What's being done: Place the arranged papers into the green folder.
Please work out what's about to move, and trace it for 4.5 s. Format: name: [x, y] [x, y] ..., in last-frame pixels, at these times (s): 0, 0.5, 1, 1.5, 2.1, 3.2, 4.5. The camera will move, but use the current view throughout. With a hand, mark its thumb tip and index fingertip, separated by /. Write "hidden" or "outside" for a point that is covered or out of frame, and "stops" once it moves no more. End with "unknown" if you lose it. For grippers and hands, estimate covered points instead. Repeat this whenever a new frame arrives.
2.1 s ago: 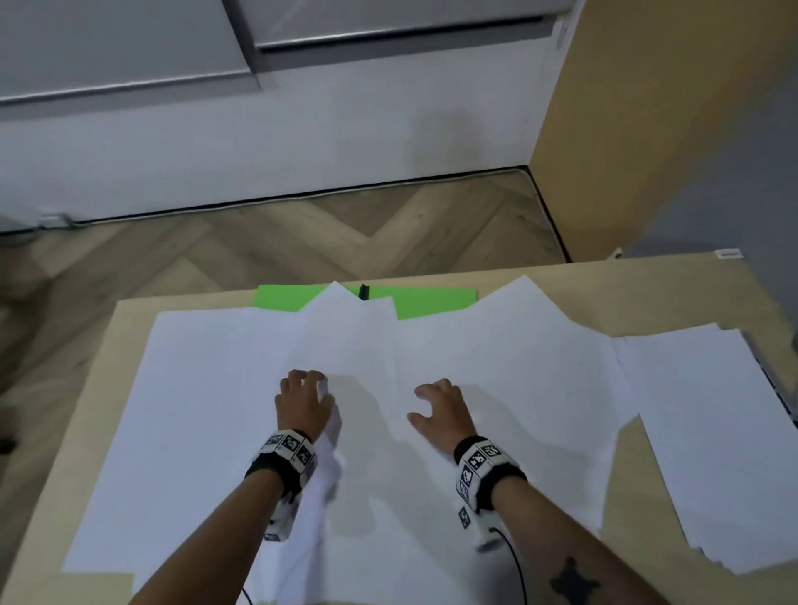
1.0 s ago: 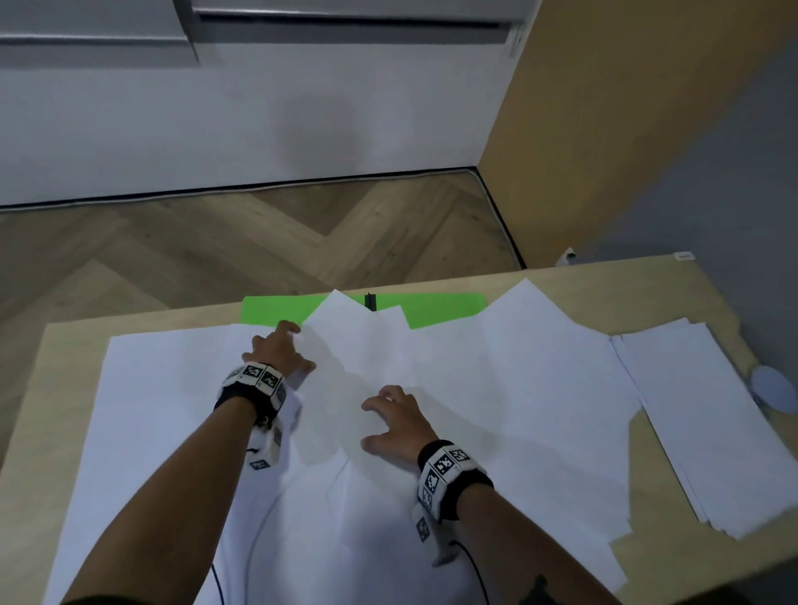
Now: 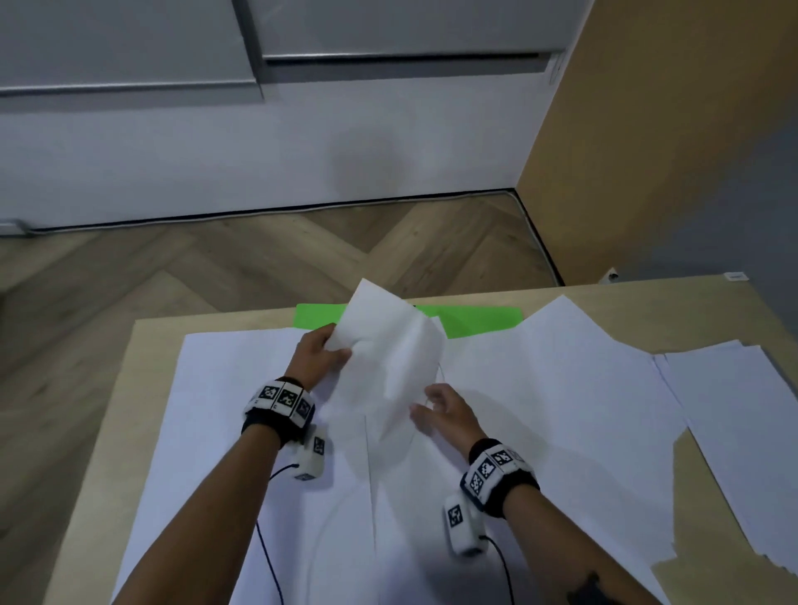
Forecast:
bunch of white paper sheets: [384, 362] [399, 372] [422, 440] [417, 463] [462, 440] [472, 446] [433, 460]
white paper sheet: hidden hidden hidden [314, 503] [314, 503] [331, 483] hidden
left hand: [351, 356]/[352, 343] [327, 408]/[328, 376] [318, 431]/[329, 429] [417, 373]/[429, 367] [310, 404]/[270, 390] [292, 413]/[287, 403] [378, 401]/[385, 392]
right hand: [409, 405]/[423, 392] [422, 384]/[422, 376] [450, 431]/[449, 424] [413, 426]/[423, 419] [502, 426]/[503, 424] [510, 431]/[512, 430] [486, 400]/[478, 413]

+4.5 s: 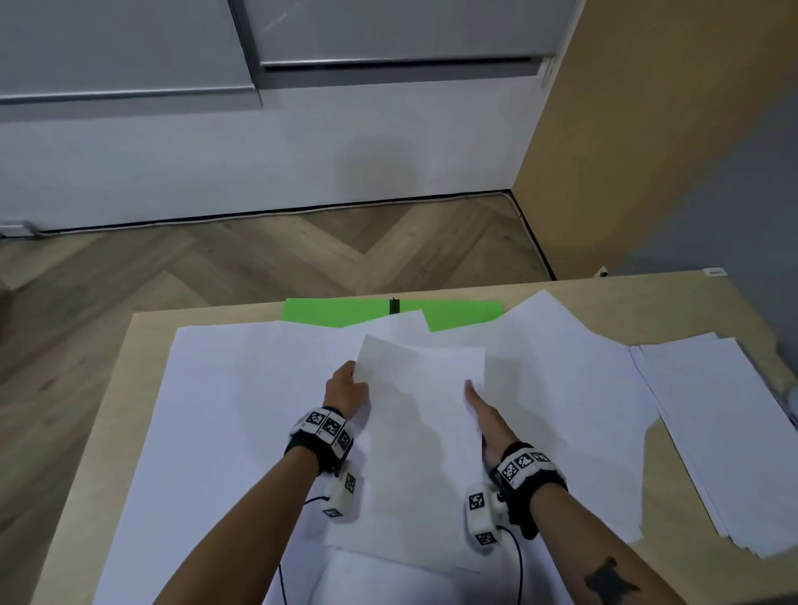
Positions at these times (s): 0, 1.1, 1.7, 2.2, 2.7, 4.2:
bunch of white paper sheets: [418, 449] [472, 449] [476, 452] [455, 444] [438, 484] [447, 315]
white paper sheet: hidden [403, 401] [411, 390] [355, 319] [418, 308] hidden
left hand: [359, 388]/[366, 379] [381, 416]/[373, 401] [376, 386]/[376, 398] [306, 300]/[308, 311] [347, 285]/[358, 285] [393, 332]/[393, 311]
right hand: [463, 387]/[458, 402] [518, 422]/[519, 414] [515, 426]/[515, 420] [488, 416]/[491, 408] [468, 408]/[473, 408] [489, 317]/[511, 319]

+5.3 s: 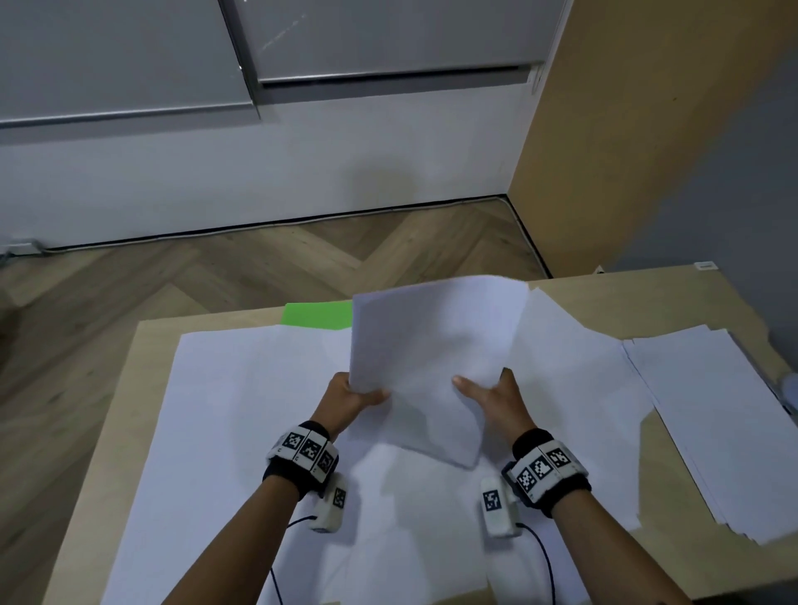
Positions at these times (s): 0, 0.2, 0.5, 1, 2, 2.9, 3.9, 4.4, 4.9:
bunch of white paper sheets: [430, 364] [420, 386] [406, 415] [421, 436] [421, 454] [410, 448] [427, 447] [414, 444] [408, 458]
white paper sheet: hidden hidden [306, 421] [306, 421] [313, 364] hidden hidden hidden hidden
white paper sheet: hidden hidden hidden hidden hidden hidden [283, 487] [331, 451] hidden
left hand: [392, 394]/[384, 388] [373, 389]/[360, 405] [298, 398]/[277, 385] [299, 406]/[253, 382] [278, 317]/[279, 311] [354, 395]/[357, 393] [295, 398]/[298, 382] [357, 354]/[372, 354] [420, 369]/[430, 357]
right hand: [455, 378]/[471, 369] [453, 382]/[454, 366] [440, 411]/[435, 405] [454, 438]/[455, 424] [443, 444]/[460, 430] [434, 406]/[443, 416] [455, 435]/[469, 417] [431, 422]/[429, 411] [421, 438]/[423, 420]

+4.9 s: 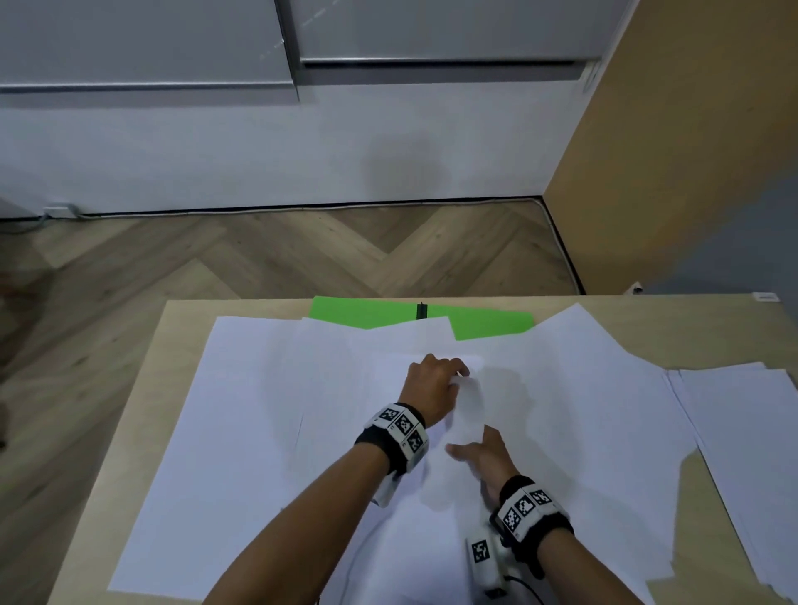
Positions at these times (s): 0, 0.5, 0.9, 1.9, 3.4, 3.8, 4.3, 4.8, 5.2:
bunch of white paper sheets: [430, 474] [444, 452] [425, 447] [420, 459] [465, 490] [425, 444] [457, 374] [471, 423] [483, 373]
white paper sheet: hidden [334, 441] [334, 441] [331, 456] [386, 467] hidden hidden hidden hidden
left hand: [451, 382]/[462, 370] [323, 388]/[305, 368] [296, 408]/[295, 379] [321, 420]/[314, 401] [366, 379]/[362, 367] [400, 402]/[390, 378] [403, 362]/[400, 325] [425, 411]/[422, 391] [439, 369]/[428, 346]
right hand: [446, 454]/[448, 434] [478, 443]/[482, 421] [464, 439]/[467, 416] [461, 447]/[466, 425] [485, 414]/[482, 431] [446, 434]/[450, 405] [502, 367]/[516, 363] [500, 422]/[509, 402] [524, 340]/[524, 318]

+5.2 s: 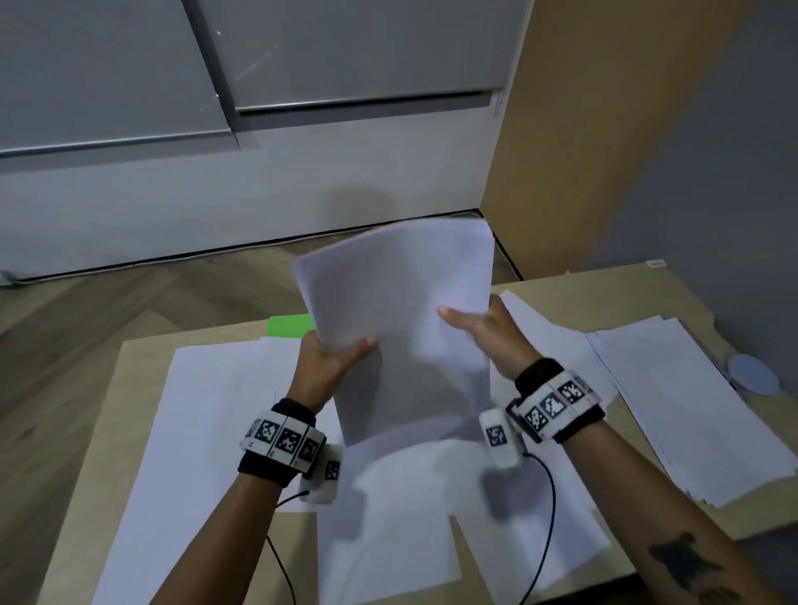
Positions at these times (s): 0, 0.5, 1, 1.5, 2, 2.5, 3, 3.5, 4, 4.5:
bunch of white paper sheets: [401, 331] [402, 368] [417, 365] [505, 340] [655, 357] [685, 404] [672, 397] stops
pair of white paper sheets: [193, 468] [193, 468] [193, 468] [193, 468] [193, 468] [193, 468] [193, 468] [193, 468] [193, 468] [223, 471]
left hand: [374, 342]/[364, 325] [374, 370]/[366, 356] [394, 393]/[386, 372] [481, 360]/[469, 355] [618, 371]/[625, 368] [660, 423]/[656, 423] [622, 387]/[613, 391] [460, 380]/[466, 376] [258, 459]/[252, 446] [190, 479]/[147, 468]
right hand: [439, 307]/[440, 292] [433, 368]/[439, 347] [450, 381]/[457, 364] [540, 360]/[544, 342] [710, 363]/[708, 350] [734, 405]/[735, 385] [685, 370]/[686, 358] [508, 375]/[508, 363] [351, 435]/[354, 412] [243, 467]/[259, 431]

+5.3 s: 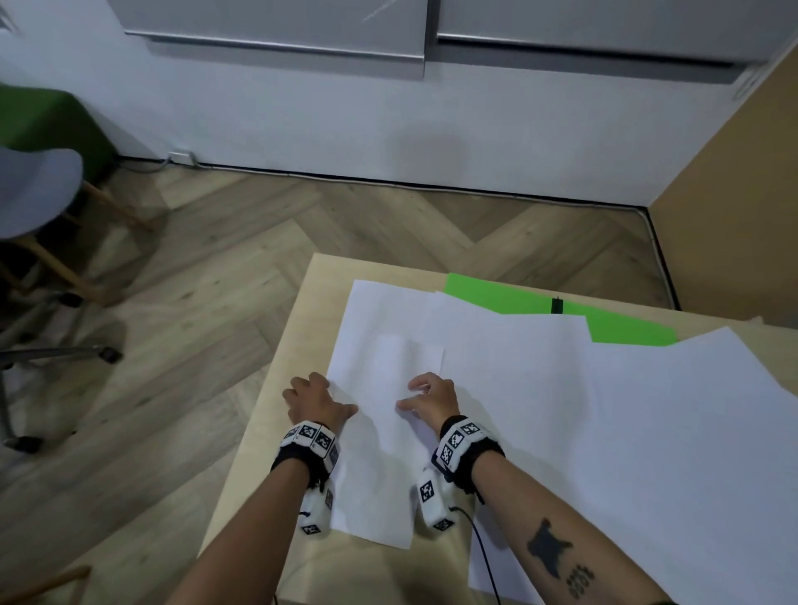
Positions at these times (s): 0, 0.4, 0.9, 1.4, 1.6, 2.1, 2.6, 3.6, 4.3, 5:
pair of white paper sheets: [380, 418] [383, 417] [382, 411] [390, 410] [394, 408] [397, 409] [399, 407] [473, 287] [566, 298] [517, 377]
left hand: [355, 410]/[326, 389] [351, 406]/[327, 385] [362, 392]/[330, 372] [361, 386]/[332, 366] [384, 386]/[355, 365] [389, 393]/[365, 367] [401, 387]/[386, 374] [428, 272]/[435, 266] [495, 323]/[492, 302] [479, 362]/[468, 333]
right hand: [399, 406]/[410, 388] [408, 425]/[413, 392] [407, 401]/[423, 362] [417, 366]/[433, 356] [403, 359]/[420, 341] [391, 367]/[393, 340] [408, 382]/[412, 359] [493, 336]/[480, 307] [594, 323]/[609, 315] [541, 389]/[543, 379]

